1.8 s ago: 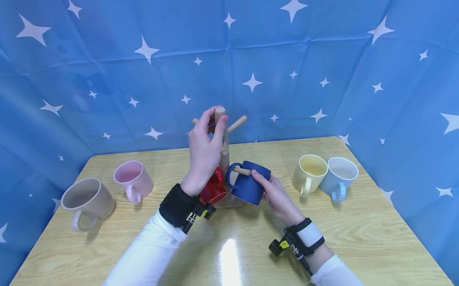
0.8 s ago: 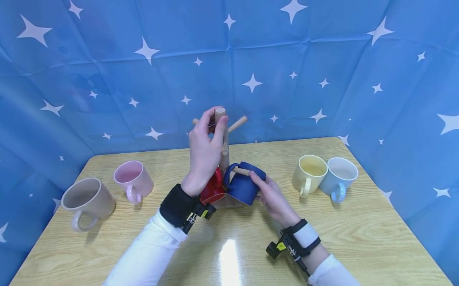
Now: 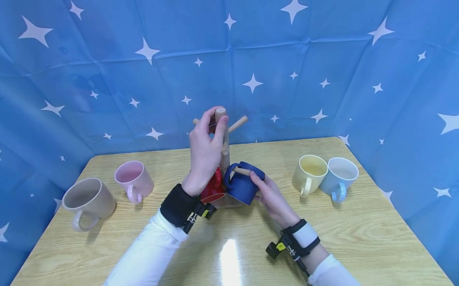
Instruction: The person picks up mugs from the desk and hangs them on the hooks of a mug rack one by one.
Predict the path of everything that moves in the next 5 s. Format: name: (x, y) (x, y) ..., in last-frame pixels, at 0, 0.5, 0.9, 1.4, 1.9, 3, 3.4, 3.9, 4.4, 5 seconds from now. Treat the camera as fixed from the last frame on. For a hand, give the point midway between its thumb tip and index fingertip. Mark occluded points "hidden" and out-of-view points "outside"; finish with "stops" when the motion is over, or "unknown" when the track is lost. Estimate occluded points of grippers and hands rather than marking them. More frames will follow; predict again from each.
right hand: (250, 171) (250, 172) (250, 171) (250, 168) (250, 168) (267, 155) (259, 136) (245, 119) (238, 116) (236, 118)

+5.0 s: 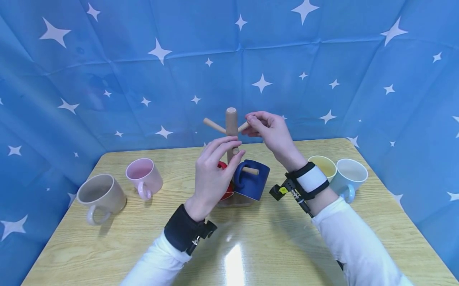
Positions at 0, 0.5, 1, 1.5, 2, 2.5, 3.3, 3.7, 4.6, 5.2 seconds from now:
dark blue mug: (252, 180) (253, 181) (250, 187) (251, 187) (244, 193) (243, 194) (235, 196) (232, 196) (218, 196) (210, 192)
wooden mug rack: (232, 155) (233, 154) (235, 157) (236, 158) (236, 158) (236, 158) (236, 158) (235, 159) (228, 160) (223, 160)
red mug with white inside: (227, 189) (227, 189) (222, 176) (221, 176) (219, 170) (221, 168) (225, 165) (226, 165) (221, 164) (237, 167)
left hand: (242, 148) (242, 150) (231, 145) (227, 144) (219, 143) (216, 141) (212, 137) (209, 133) (203, 127) (200, 123)
right hand: (245, 118) (246, 118) (251, 120) (253, 124) (253, 130) (254, 135) (249, 142) (243, 147) (226, 154) (218, 154)

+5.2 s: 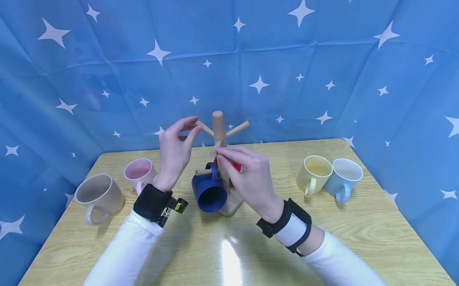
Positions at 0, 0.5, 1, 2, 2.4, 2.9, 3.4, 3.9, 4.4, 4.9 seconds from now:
dark blue mug: (209, 191) (211, 194) (211, 194) (207, 180) (208, 177) stops
red mug with white inside: (235, 166) (237, 167) (237, 167) (244, 170) (246, 171) stops
left hand: (199, 123) (202, 137) (220, 150) (211, 142) (208, 137) (207, 136) (202, 138) (191, 156) (191, 167) (193, 169)
right hand: (216, 153) (249, 120) (242, 122) (247, 127) (248, 132) (249, 134) (254, 139) (277, 159) (293, 170) (309, 168)

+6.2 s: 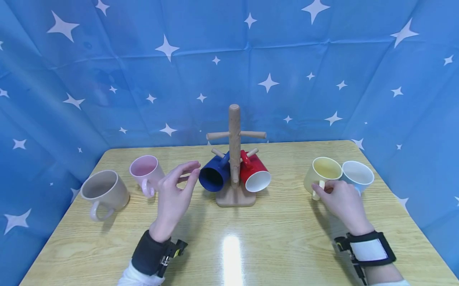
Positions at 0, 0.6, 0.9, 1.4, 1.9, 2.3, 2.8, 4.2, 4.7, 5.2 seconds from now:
pale yellow mug: (323, 175) (311, 175) (310, 175) (308, 174) (307, 175) (309, 179) (308, 174) (254, 177) (248, 185) (244, 188)
left hand: (198, 167) (199, 168) (199, 168) (200, 168) (203, 169) (204, 168) (213, 165) (238, 169) (243, 174) (244, 177)
right hand: (316, 192) (311, 191) (309, 191) (305, 187) (318, 179) (327, 178) (328, 172) (276, 171) (266, 176) (261, 178)

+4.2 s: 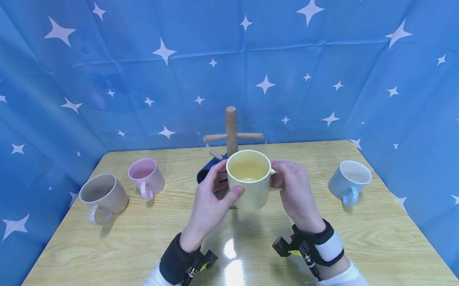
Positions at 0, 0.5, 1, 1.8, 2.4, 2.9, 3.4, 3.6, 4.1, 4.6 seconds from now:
pale yellow mug: (249, 179) (241, 186) (238, 189) (239, 189) (238, 189) (235, 189) (233, 188) (232, 188) (227, 185) (220, 188)
left hand: (236, 171) (241, 176) (242, 179) (243, 178) (242, 179) (239, 177) (238, 175) (237, 175) (232, 173) (223, 176)
right hand: (274, 171) (264, 177) (259, 179) (259, 178) (259, 178) (259, 180) (257, 171) (260, 168) (265, 135) (239, 121)

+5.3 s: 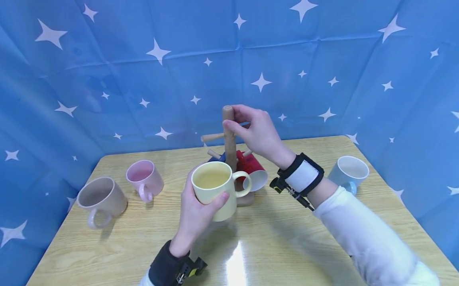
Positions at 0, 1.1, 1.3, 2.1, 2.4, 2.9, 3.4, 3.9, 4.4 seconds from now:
left hand: (217, 179) (209, 182) (209, 183) (211, 185) (212, 186) stops

